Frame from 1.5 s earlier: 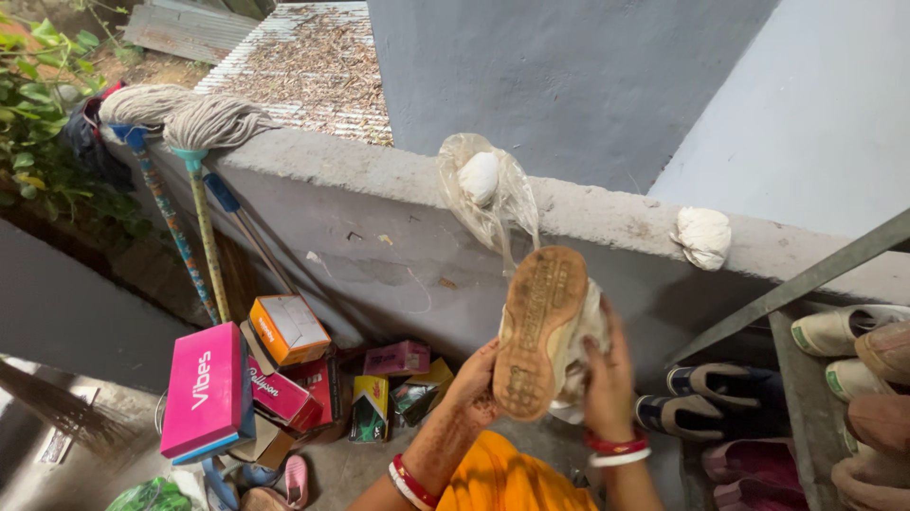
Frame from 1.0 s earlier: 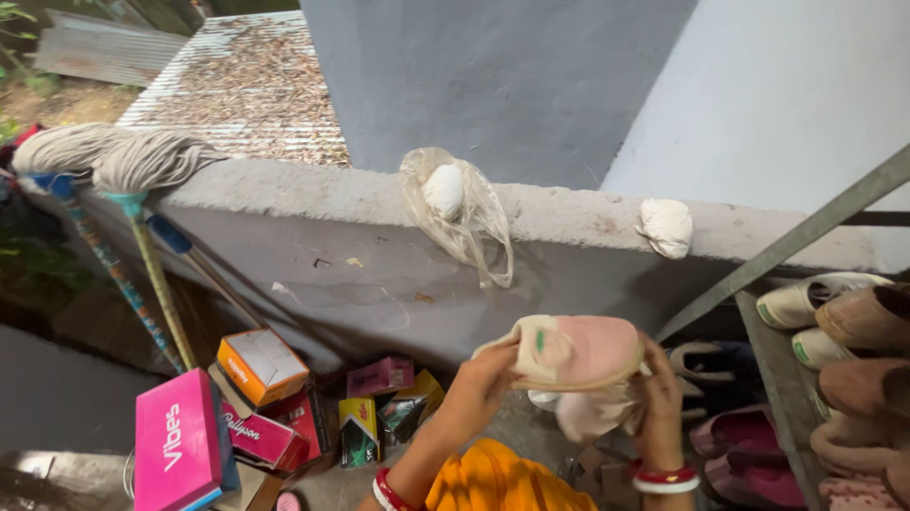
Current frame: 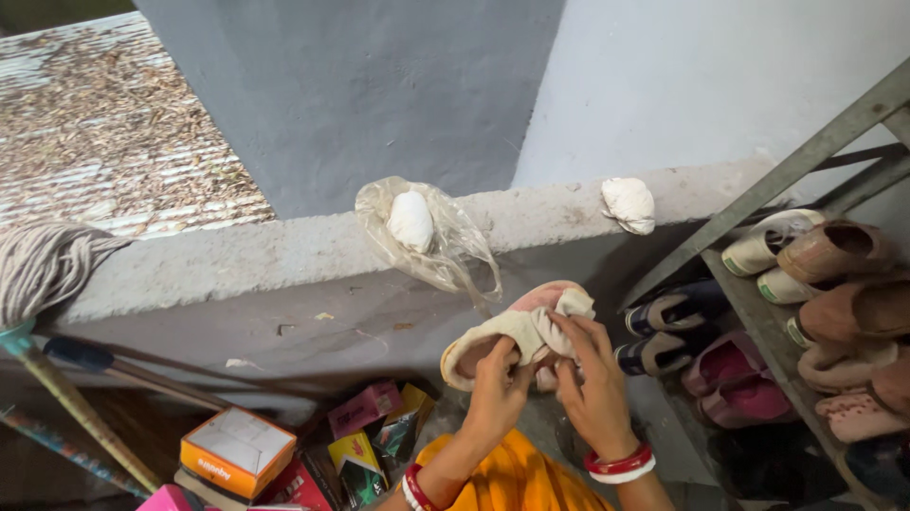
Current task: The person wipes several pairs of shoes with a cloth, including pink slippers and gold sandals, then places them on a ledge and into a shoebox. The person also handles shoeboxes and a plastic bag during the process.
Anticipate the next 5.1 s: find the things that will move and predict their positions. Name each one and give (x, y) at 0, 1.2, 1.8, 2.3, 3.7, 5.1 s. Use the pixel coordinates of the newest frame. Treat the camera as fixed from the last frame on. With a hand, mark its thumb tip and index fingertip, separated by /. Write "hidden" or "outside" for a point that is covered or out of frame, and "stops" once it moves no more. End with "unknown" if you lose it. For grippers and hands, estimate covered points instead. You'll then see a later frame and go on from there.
pink slipper with cream trim: (512, 338) (516, 324) (528, 328) (527, 323) (529, 346) (598, 377)
white wiping cloth: (547, 335) (553, 316) (539, 346) (592, 343) (609, 366) (501, 231)
left hand: (534, 362)/(529, 340) (505, 325)/(526, 321) (532, 365)/(540, 347) (553, 380)/(569, 359) (503, 354)/(512, 333) (587, 395)/(593, 380)
right hand: (567, 362)/(554, 319) (533, 356)/(525, 316) (552, 364)/(538, 330) (574, 373)/(575, 333) (629, 360)/(642, 328) (569, 430)/(565, 420)

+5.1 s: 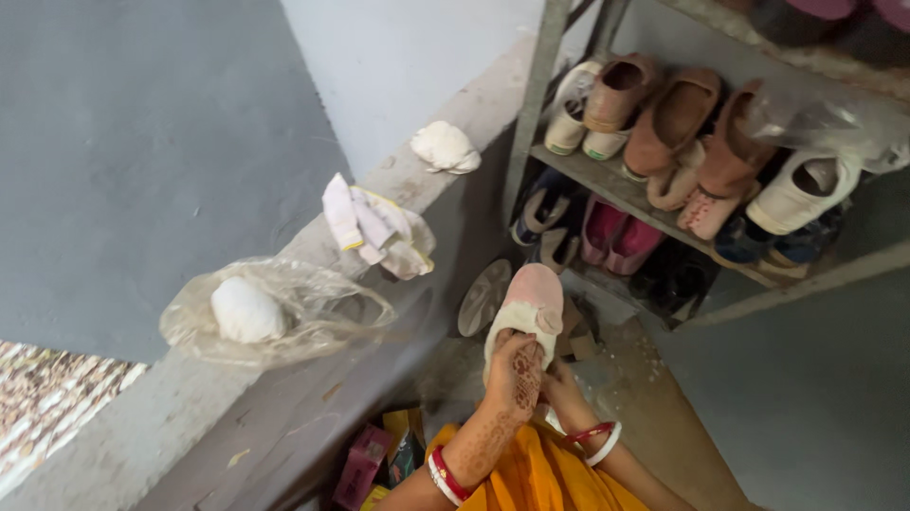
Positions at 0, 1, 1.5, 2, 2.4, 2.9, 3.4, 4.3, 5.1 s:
pink slipper with cream trim: (526, 315) (672, 265) (692, 260) (692, 260) hidden hidden hidden hidden hidden
left hand: (528, 334)/(526, 314) (578, 327)/(581, 306) (555, 331)/(560, 303) (481, 407)/(465, 366) outside/(416, 500) outside outside outside outside
right hand: (535, 364)/(529, 357) (667, 269)/(702, 259) (617, 298)/(628, 277) (498, 347)/(487, 341) outside/(325, 502) outside outside outside outside

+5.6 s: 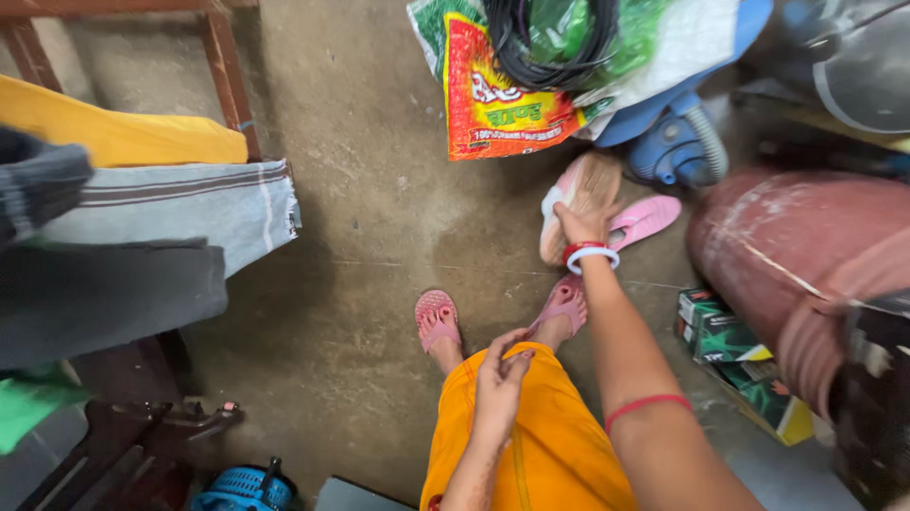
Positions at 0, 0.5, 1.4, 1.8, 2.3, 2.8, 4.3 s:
pink slipper with cream trim: (579, 206) (616, 383) hidden hidden hidden hidden hidden
left hand: (528, 357)/(525, 333) (562, 465)/(576, 439) unknown
right hand: (557, 206)/(626, 206) (658, 430)/(597, 351) unknown

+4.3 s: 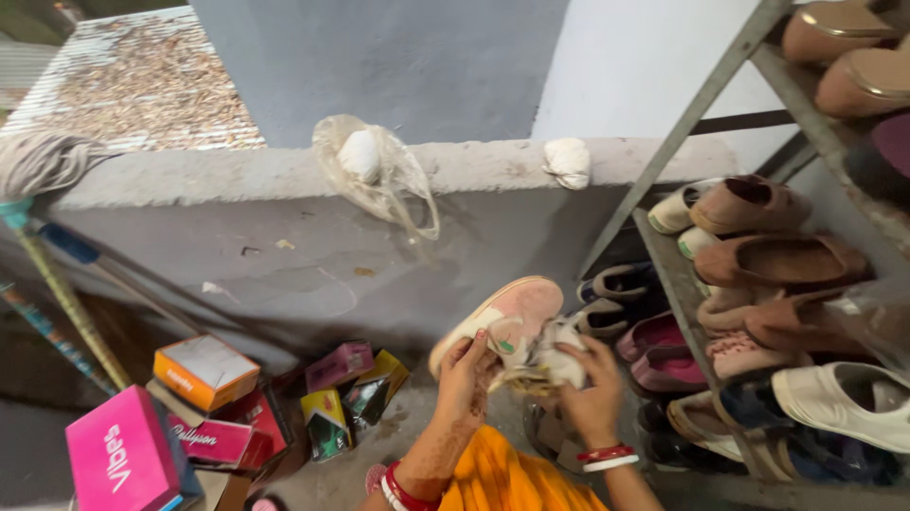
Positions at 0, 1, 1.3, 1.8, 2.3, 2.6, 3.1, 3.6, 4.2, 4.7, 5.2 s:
white wiping cloth: (552, 361) (639, 367) (592, 342) (587, 352) (617, 443) (607, 413) (591, 326) (600, 421) (593, 427) (663, 404) (656, 406)
pink slipper with cream trim: (500, 326) (567, 349) (550, 360) (570, 385) (580, 381) (571, 371) (583, 359) (584, 330) (587, 346) (587, 362) (586, 367)
left hand: (481, 332)/(488, 334) (559, 366)/(568, 359) (562, 388)/(576, 373) (555, 366)/(571, 377) (549, 374)/(568, 367) (555, 424)/(552, 401) (573, 366)/(592, 372) (561, 311)/(578, 326) (565, 343)/(567, 355) (568, 393)/(565, 395) (556, 410)/(577, 404)
right hand: (568, 382)/(562, 345) (632, 417)/(650, 377) (583, 376)/(594, 353) (563, 401)/(571, 366) (641, 451)/(662, 437) (598, 403)/(636, 406) (590, 366)/(625, 331) (598, 434)/(637, 416) (598, 465)/(609, 426) (647, 439)/(679, 396) (647, 429)/(680, 400)

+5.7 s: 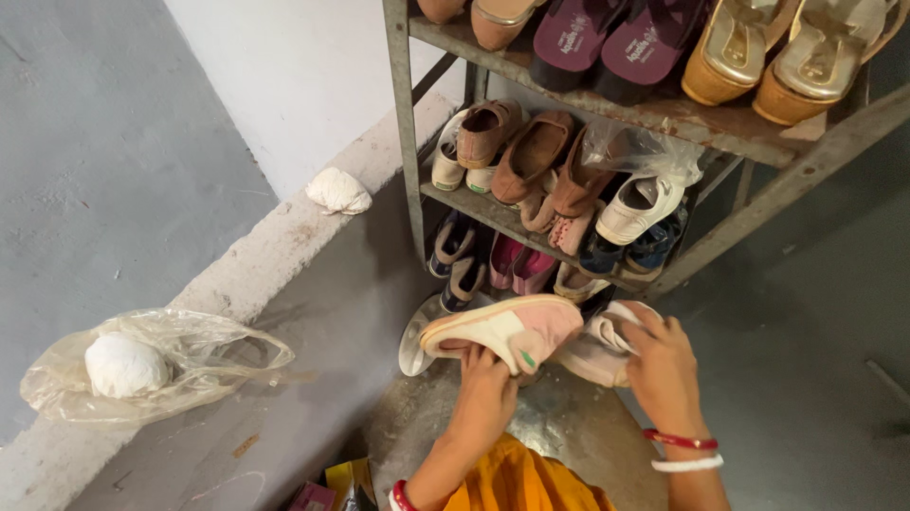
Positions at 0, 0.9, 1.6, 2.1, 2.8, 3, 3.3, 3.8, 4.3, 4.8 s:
white wiping cloth: (609, 343) (572, 351) (608, 339) (543, 399) (528, 385) (527, 375) (539, 362) (531, 358) (428, 407) outside
pink slipper with cream trim: (503, 332) (506, 331) (540, 347) (497, 313) (522, 195) (549, 162) (574, 147) (575, 161) hidden hidden
left hand: (513, 381)/(523, 362) (513, 352)/(516, 339) (513, 335)/(536, 335) (472, 315)/(496, 309) (545, 215)/(538, 213) (568, 162)/(564, 139) (573, 165)/(567, 160) (556, 222)/(555, 201) (441, 483)/(374, 466) outside
right hand: (635, 358)/(611, 323) (586, 374)/(560, 338) (630, 346)/(628, 301) (554, 392)/(534, 380) (542, 351)/(521, 357) (540, 344)/(517, 351) (542, 336)/(523, 337) (538, 320)/(520, 324) (439, 371)/(411, 374) outside

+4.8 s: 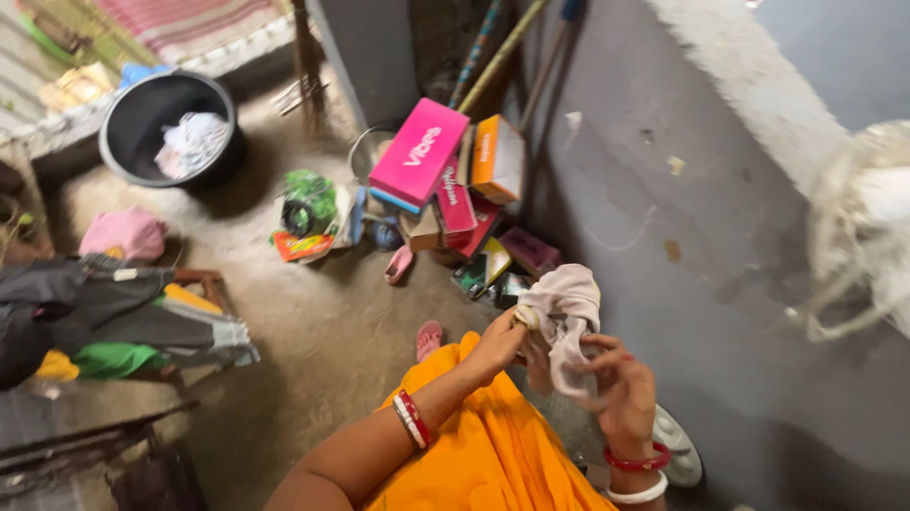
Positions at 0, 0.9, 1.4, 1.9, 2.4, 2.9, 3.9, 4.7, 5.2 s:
white wiping cloth: (562, 324) (402, 247) (341, 298) (351, 313) (350, 336) (321, 299) (369, 170) (515, 339) outside
small pink slip-on shoe: (400, 264) (400, 264) (400, 264) (400, 264) (407, 265) (363, 274) (460, 196) (578, 358) outside
left hand: (527, 324)/(541, 312) (416, 255)/(406, 243) (349, 298)/(325, 298) (355, 314)/(342, 325) (354, 336)/(340, 344) (326, 299)/(307, 311) (365, 162)/(372, 154) (530, 301)/(547, 318) outside
right hand: (627, 359)/(590, 362) (416, 262)/(401, 220) (398, 281)/(392, 281) (387, 287)/(386, 280) (386, 276)/(385, 268) (352, 265)/(354, 260) (456, 183)/(454, 196) (520, 373)/(539, 389) outside

